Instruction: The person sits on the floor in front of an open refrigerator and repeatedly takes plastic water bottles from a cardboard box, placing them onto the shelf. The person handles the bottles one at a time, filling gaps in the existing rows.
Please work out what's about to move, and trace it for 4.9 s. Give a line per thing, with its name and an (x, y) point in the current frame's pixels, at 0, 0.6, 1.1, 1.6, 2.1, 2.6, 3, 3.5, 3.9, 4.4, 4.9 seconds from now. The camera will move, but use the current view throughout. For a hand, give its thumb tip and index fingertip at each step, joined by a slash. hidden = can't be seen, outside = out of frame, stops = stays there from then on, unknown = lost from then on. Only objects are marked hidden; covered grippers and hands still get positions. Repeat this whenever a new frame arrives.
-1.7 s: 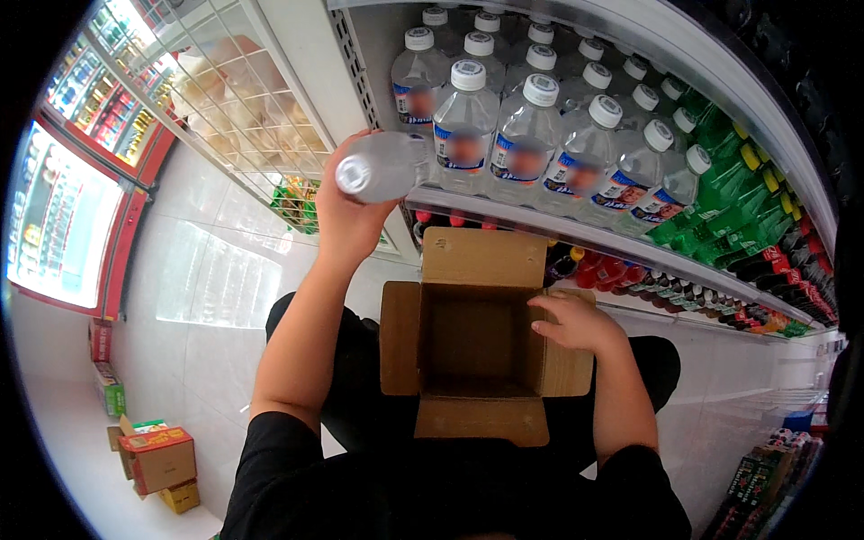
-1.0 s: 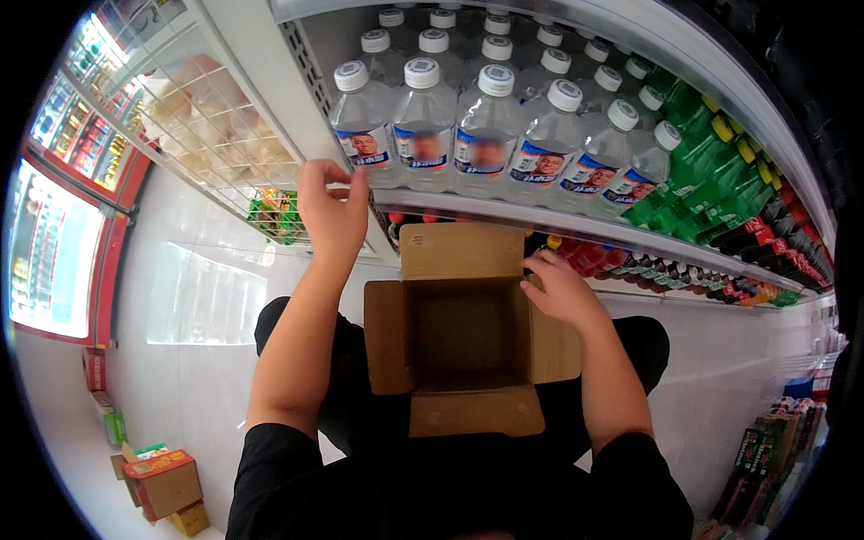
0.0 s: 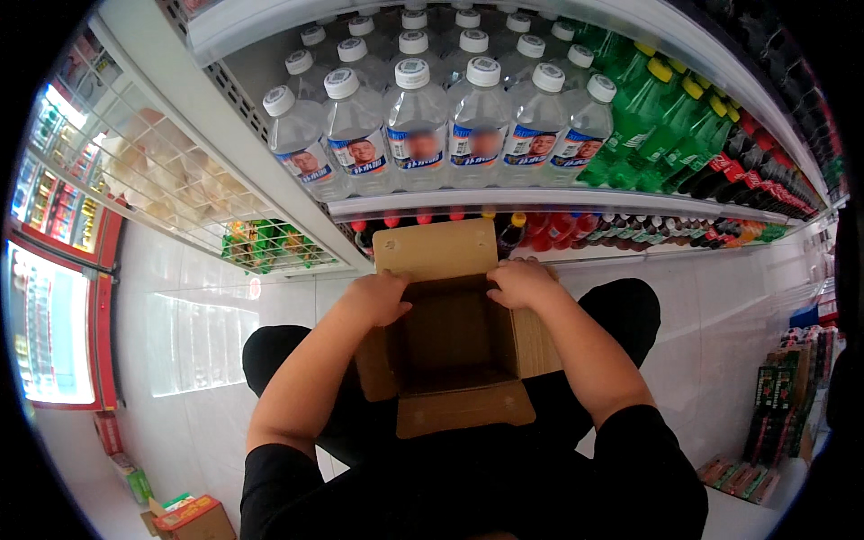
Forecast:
clear water bottle with blue label: (579, 135) (579, 135) (579, 135) (586, 136) (597, 175) (595, 200) (461, 310) (457, 322) (473, 319) (478, 319) (464, 324)
left hand: (406, 309)/(404, 281) (406, 318)/(391, 299) (410, 318)/(406, 286) (413, 314)/(405, 290) (409, 316)/(403, 290) (408, 316)/(403, 289) (410, 318)/(403, 278) stops
right hand: (492, 294)/(496, 282) (494, 304)/(507, 294) (511, 248)/(521, 244) (577, 150)/(582, 90) (577, 181)/(600, 152) (595, 184)/(617, 148) (443, 313)/(436, 290) (454, 324)/(450, 313) (465, 319)/(469, 315) (468, 326)/(472, 318) (435, 339)/(441, 331)

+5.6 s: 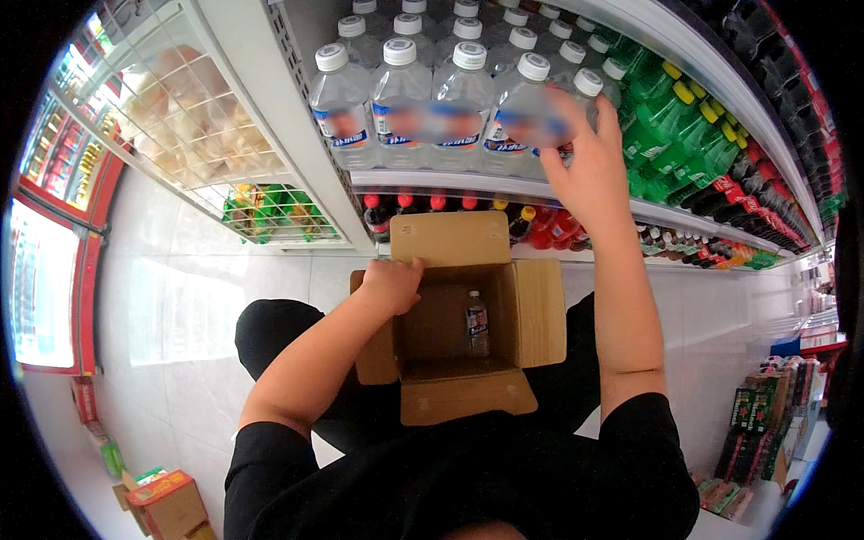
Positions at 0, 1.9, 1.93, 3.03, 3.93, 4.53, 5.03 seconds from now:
clear water bottle with blue label: (567, 128) (438, 323) (440, 324) (452, 317) stops
clear water bottle with blue label: (517, 119) (517, 119) (517, 119) (517, 119) (517, 119) (523, 116) (563, 168)
right hand: (552, 140)/(558, 91) (426, 343)/(416, 328) (428, 340)/(421, 326) (455, 337)/(456, 327) (412, 317)/(423, 313) (501, 131)/(508, 82) (553, 188)/(585, 154)

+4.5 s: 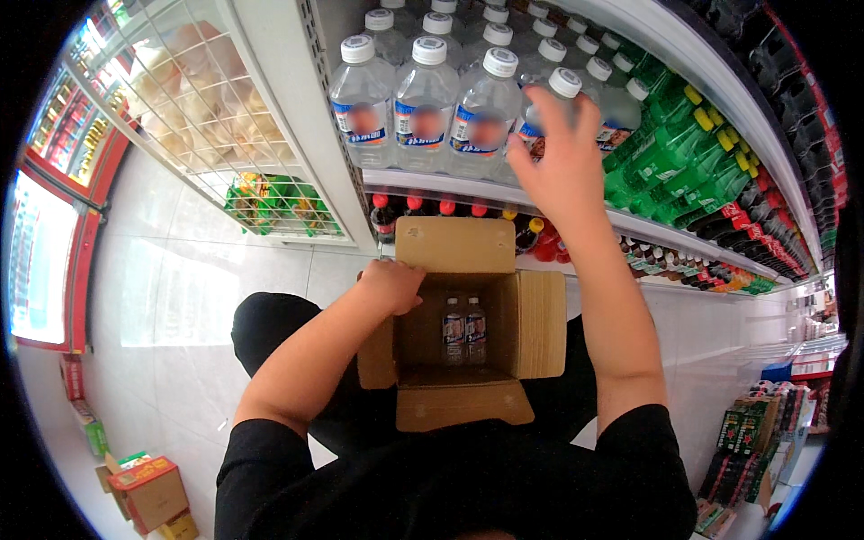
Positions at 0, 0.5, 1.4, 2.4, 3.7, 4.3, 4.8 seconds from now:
clear water bottle with blue label: (544, 128) (579, 185) (447, 325) (408, 331) stops
clear water bottle with blue label: (483, 116) (483, 116) (483, 116) (483, 116) (483, 116) (528, 166) (551, 171)
right hand: (520, 141)/(532, 92) (567, 203)/(602, 172) (442, 313)/(443, 291) (416, 356)/(413, 341) (483, 134)/(484, 80) (519, 187)/(544, 147) (589, 196)/(603, 169)

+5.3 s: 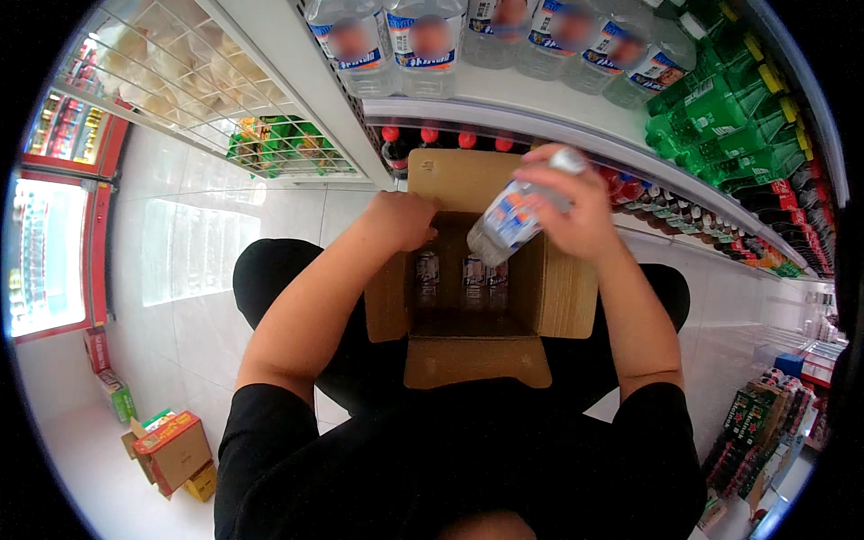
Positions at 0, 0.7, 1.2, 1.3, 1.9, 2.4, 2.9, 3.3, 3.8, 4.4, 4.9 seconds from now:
clear water bottle with blue label: (520, 212) (452, 270) stops
clear water bottle with blue label: (656, 67) (656, 67) (656, 67) (656, 67) (656, 67) (656, 67) (656, 67) (656, 67) (656, 67) (656, 67) (674, 54)
right hand: (534, 196)/(526, 174) (460, 280)/(444, 252) (457, 277)/(447, 251) (457, 275)/(449, 252) (463, 280)/(461, 268) (453, 271)/(451, 247) (452, 276)/(445, 256) (429, 280)/(426, 255) (435, 278)/(430, 264) (617, 79)/(620, 41) (606, 43)/outside

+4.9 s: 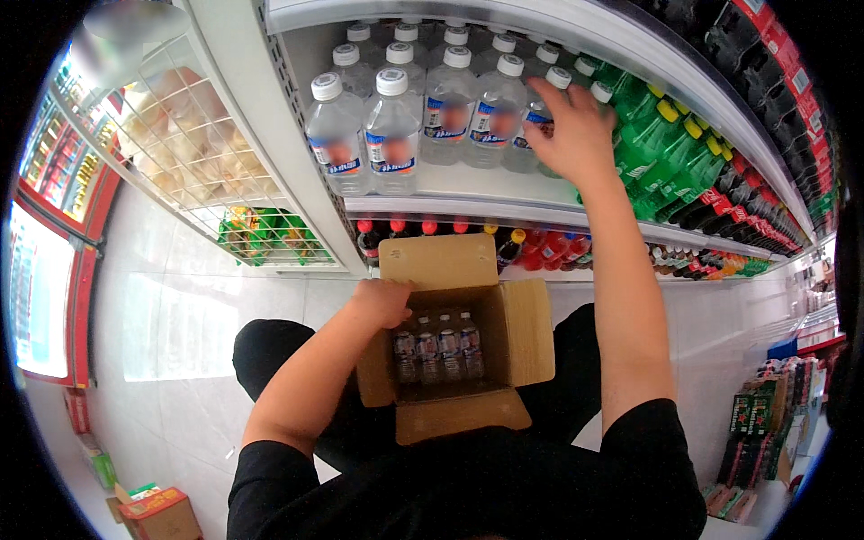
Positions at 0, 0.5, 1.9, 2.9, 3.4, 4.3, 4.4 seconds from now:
clear water bottle with blue label: (591, 119) (599, 146) (511, 132) (506, 178) (483, 259) (401, 353) (409, 351)
clear water bottle with blue label: (539, 123) (544, 141) (451, 141) stops
right hand: (534, 126)/(539, 81) (535, 149)/(540, 101) (442, 148)/(430, 94) (482, 208)/(510, 149) (470, 283)/(499, 231) (403, 352)/(408, 343) (413, 354)/(414, 347)

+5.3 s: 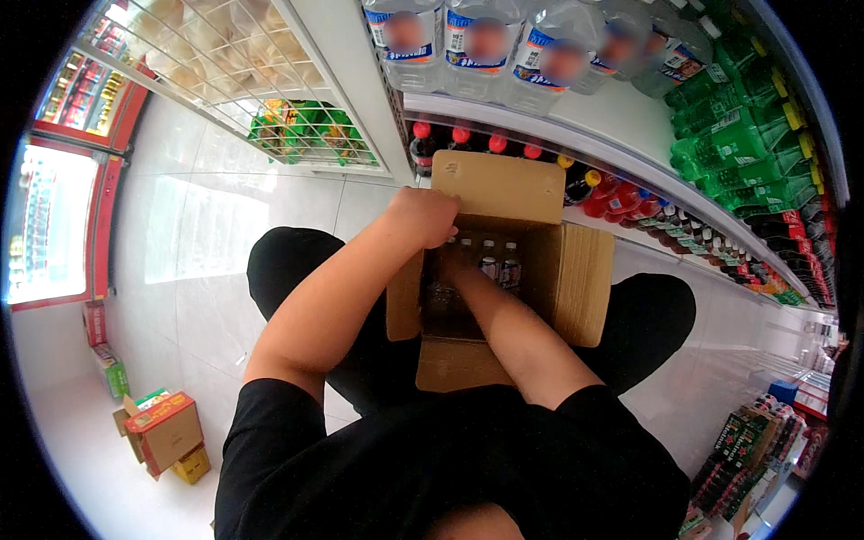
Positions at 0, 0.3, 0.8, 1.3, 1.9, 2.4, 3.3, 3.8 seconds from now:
clear water bottle with blue label: (614, 46) (614, 46) (614, 46) (614, 46) (614, 46) (614, 46) (647, 126) (541, 220)
right hand: (442, 273)/(436, 245) (448, 268)/(463, 253) (451, 268)/(445, 245) (450, 293)/(450, 293) (457, 255)/(465, 252) (598, 54)/outside (663, 155)/(706, 141) (548, 233)/(562, 186)

